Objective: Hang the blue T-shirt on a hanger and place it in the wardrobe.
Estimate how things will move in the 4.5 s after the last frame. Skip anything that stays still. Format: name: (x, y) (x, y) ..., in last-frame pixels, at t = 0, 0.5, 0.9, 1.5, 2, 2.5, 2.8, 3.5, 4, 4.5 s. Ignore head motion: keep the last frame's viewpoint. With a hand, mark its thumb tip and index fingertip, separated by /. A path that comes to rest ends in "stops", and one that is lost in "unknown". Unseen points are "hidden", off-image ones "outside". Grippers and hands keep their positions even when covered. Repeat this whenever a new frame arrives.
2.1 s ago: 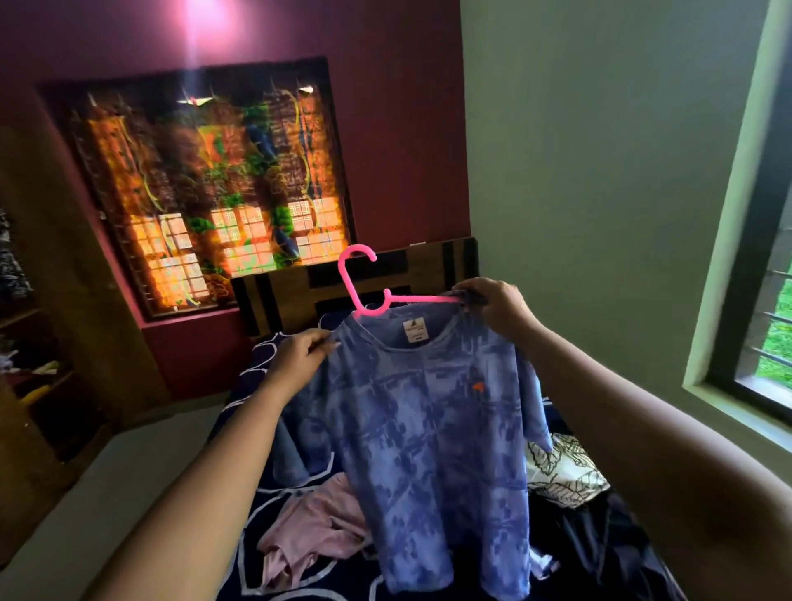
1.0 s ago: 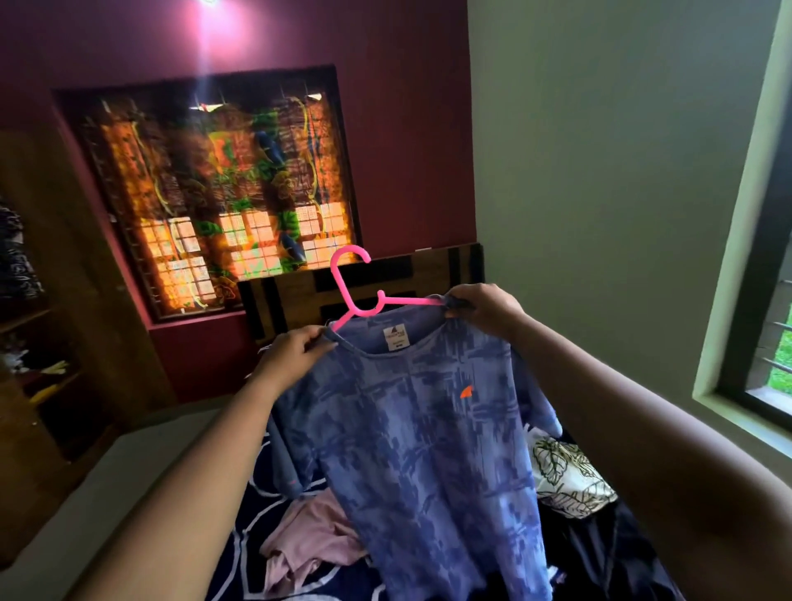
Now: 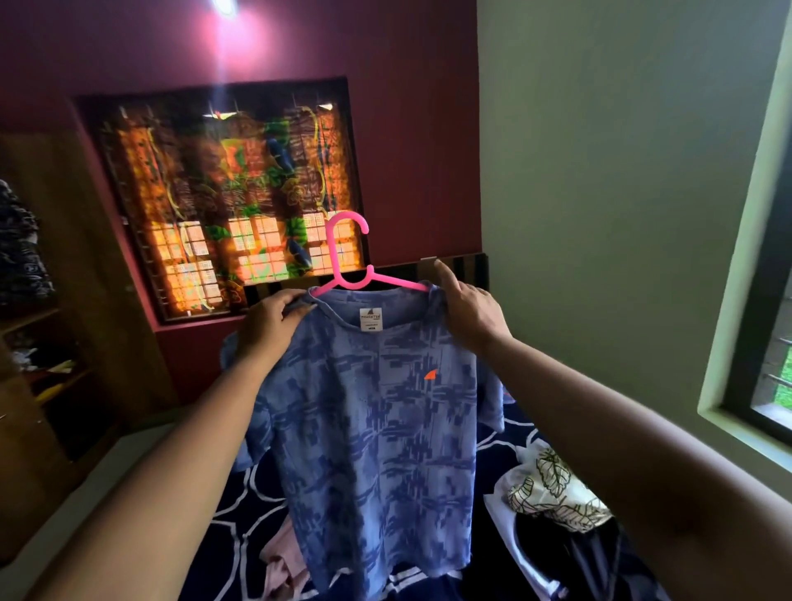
blue patterned T-shirt: (377, 427) (376, 435) (400, 428) (398, 434) (377, 447) (418, 432) (352, 436) (210, 538) outside hidden
pink plastic hanger: (353, 280) (327, 261) (359, 263) (356, 291) (359, 288) (376, 267) (316, 271) (111, 368) outside hidden
left hand: (310, 304)/(307, 293) (377, 400)/(387, 357) (348, 394)/(356, 345) (311, 324)/(303, 328) (303, 316)/(300, 312) (251, 373)/(227, 334) (312, 438)/(321, 405) outside/(34, 578) outside unknown
right hand: (448, 304)/(438, 261) (433, 278)/(422, 256) (458, 274)/(449, 263) (456, 297)/(445, 285) (424, 298)/(418, 287) (441, 276)/(439, 270) (389, 281)/(386, 270) (211, 348)/(203, 345) outside outside

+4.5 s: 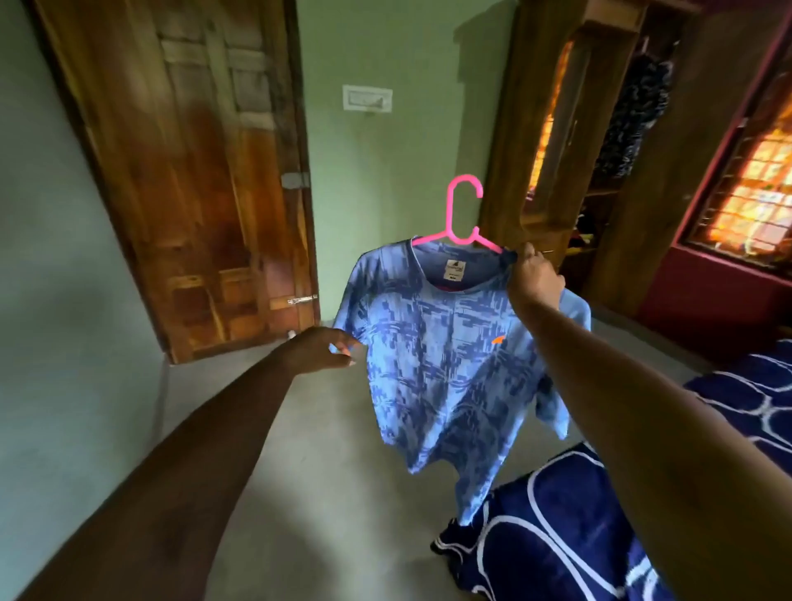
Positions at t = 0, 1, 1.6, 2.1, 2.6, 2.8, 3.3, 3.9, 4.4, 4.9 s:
blue patterned T-shirt: (448, 357) (418, 265) (465, 249) (549, 266) (627, 261) (655, 257) (701, 255) (745, 260) (722, 239) (665, 209)
pink plastic hanger: (462, 238) (426, 186) (487, 193) (588, 202) (665, 209) (697, 208) (741, 214) (768, 219) (729, 209) (669, 181)
left hand: (347, 364)/(350, 352) (367, 257)/(372, 248) (426, 231)/(431, 227) (522, 238)/(528, 235) (600, 240)/(606, 240) (621, 235)/(627, 235) (663, 232)/(668, 233) (705, 233)/(709, 232) (679, 226)/(681, 225) (638, 205)/(637, 203)
right hand: (527, 264)/(521, 256) (465, 202)/(463, 200) (516, 211)/(517, 212) (613, 220)/(613, 221) (692, 223)/(694, 224) (721, 223)/(722, 223) (760, 229)/(763, 229) outside (750, 216)/(751, 217) (686, 191)/(686, 190)

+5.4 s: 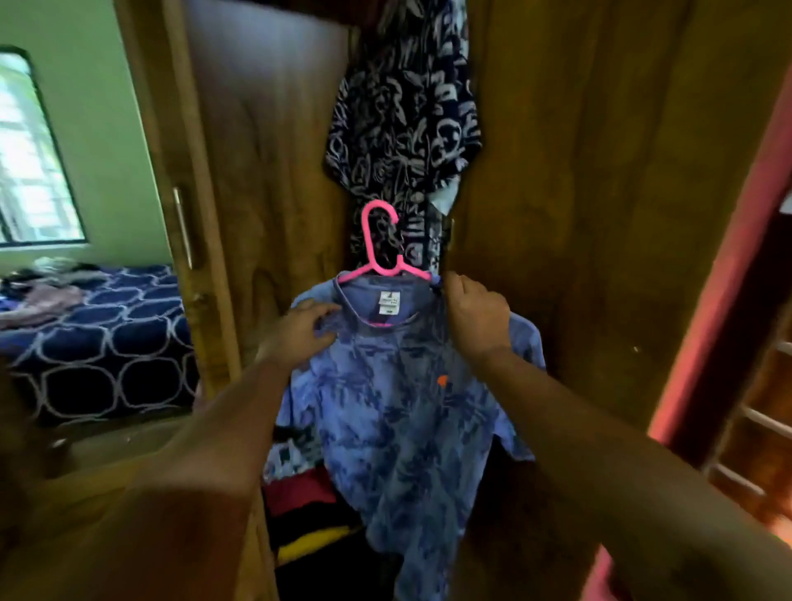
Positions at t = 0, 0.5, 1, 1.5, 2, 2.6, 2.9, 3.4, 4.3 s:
blue patterned T-shirt: (402, 415) (386, 239) (345, 140) (349, 99) (368, 92) (384, 110) (381, 128) (390, 161) (390, 161)
pink plastic hanger: (385, 269) (329, 91) outside outside outside outside outside outside hidden
left hand: (339, 327)/(335, 304) (289, 108)/(285, 68) outside outside outside outside outside (224, 94)/(198, 18) (228, 468)/(220, 415)
right hand: (460, 300)/(455, 284) (397, 99)/(398, 101) outside outside outside outside (382, 27)/outside (390, 174)/(390, 159) (401, 385)/(391, 383)

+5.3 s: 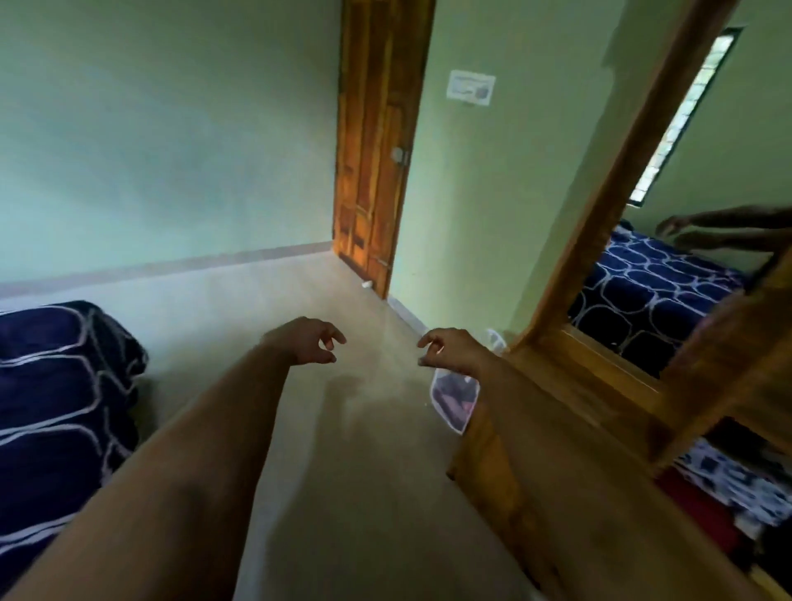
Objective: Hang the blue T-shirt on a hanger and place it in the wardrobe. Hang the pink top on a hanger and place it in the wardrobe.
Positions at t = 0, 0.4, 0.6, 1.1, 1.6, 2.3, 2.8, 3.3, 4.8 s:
left hand: (333, 359)/(341, 341) (177, 322)/(185, 308) (124, 326)/(134, 308) (113, 286)/(121, 272) (143, 219)/(144, 209) (108, 186)/(108, 181) (84, 169)/(82, 165) (21, 166)/(13, 162) outside
right hand: (420, 365)/(421, 350) (269, 317)/(271, 305) (231, 312)/(232, 299) (207, 270)/(199, 259) (204, 211)/(198, 205) (159, 178)/(156, 175) (131, 166)/(125, 161) (63, 158)/(55, 156) outside

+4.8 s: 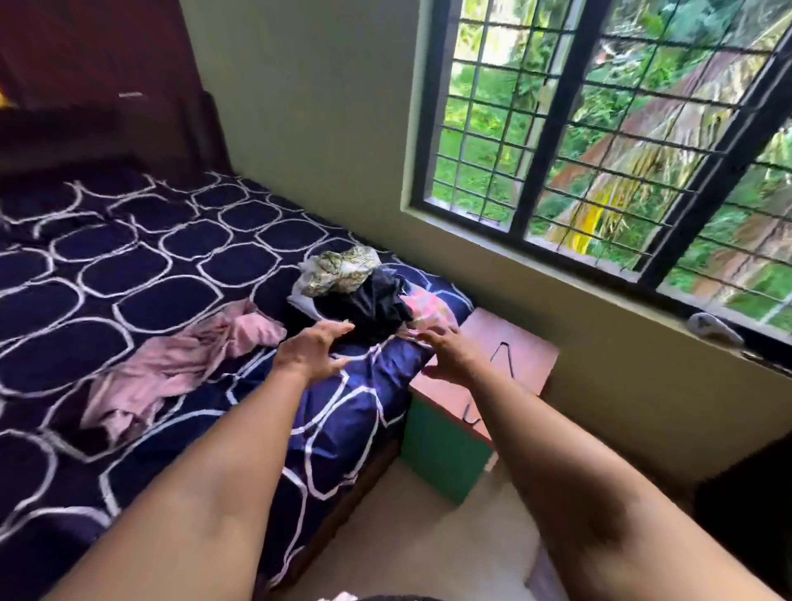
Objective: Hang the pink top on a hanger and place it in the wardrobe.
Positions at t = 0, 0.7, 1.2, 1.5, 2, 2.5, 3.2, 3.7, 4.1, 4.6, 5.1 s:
pink top: (179, 362) (179, 362) (179, 362) (179, 362) (183, 361) (222, 388) (191, 349) (204, 319) (270, 304) (283, 414) (216, 509)
left hand: (349, 361)/(352, 325) (202, 377)/(190, 356) (154, 417)/(138, 406) (146, 449)/(112, 442) (135, 448)/(112, 450) (153, 407)/(153, 406) (118, 296)/(120, 293) (167, 316)/(139, 304) (193, 330)/(190, 350) (182, 490)/(151, 480) outside
right hand: (423, 369)/(413, 331) (272, 354)/(260, 332) (234, 367)/(225, 358) (215, 370)/(206, 367) (215, 370)/(207, 372) (248, 422)/(245, 415) (176, 302)/(180, 301) (196, 220)/(188, 222) (285, 194)/(284, 203) (298, 244)/(303, 246) (212, 361)/(228, 359)

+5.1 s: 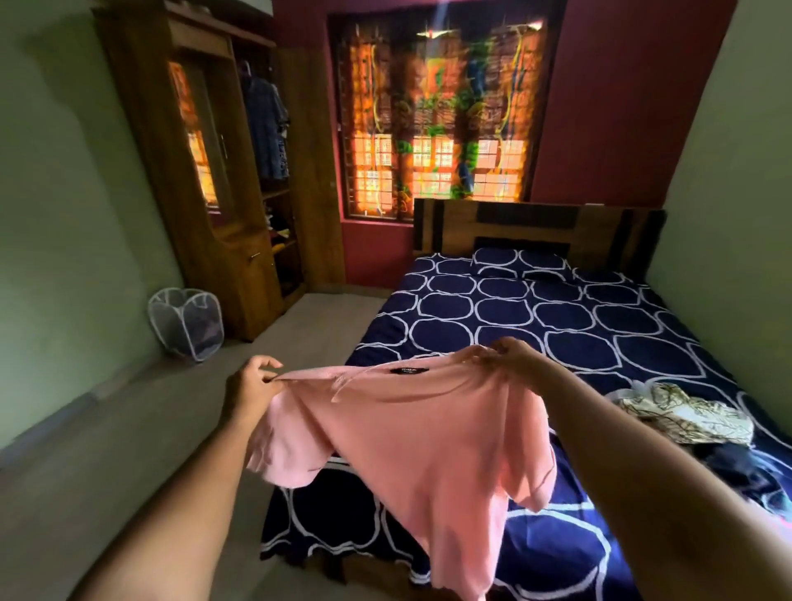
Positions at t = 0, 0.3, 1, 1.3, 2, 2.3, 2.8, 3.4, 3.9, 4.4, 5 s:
pink top: (415, 440) (305, 478) (258, 530) (316, 549) (460, 535) (509, 506) (524, 533) (513, 473) (504, 426) (505, 431) (510, 438)
left hand: (278, 387)/(274, 376) (165, 406)/(163, 403) (185, 459)/(169, 455) (242, 435)/(239, 422) (387, 393)/(390, 391) (419, 385)/(415, 397) (407, 480)/(391, 477) (410, 374)/(417, 377) (429, 350)/(428, 358) (450, 378)/(442, 357) (495, 409)/(499, 405)
right hand: (467, 355)/(478, 365) (406, 411)/(402, 411) (413, 432)/(404, 428) (458, 485)/(454, 472) (619, 430)/(617, 429) (644, 417)/(642, 417) (674, 536)/(696, 550) (652, 406)/(647, 413) (599, 381)/(601, 389) (577, 396)/(582, 381) (571, 422)/(578, 405)

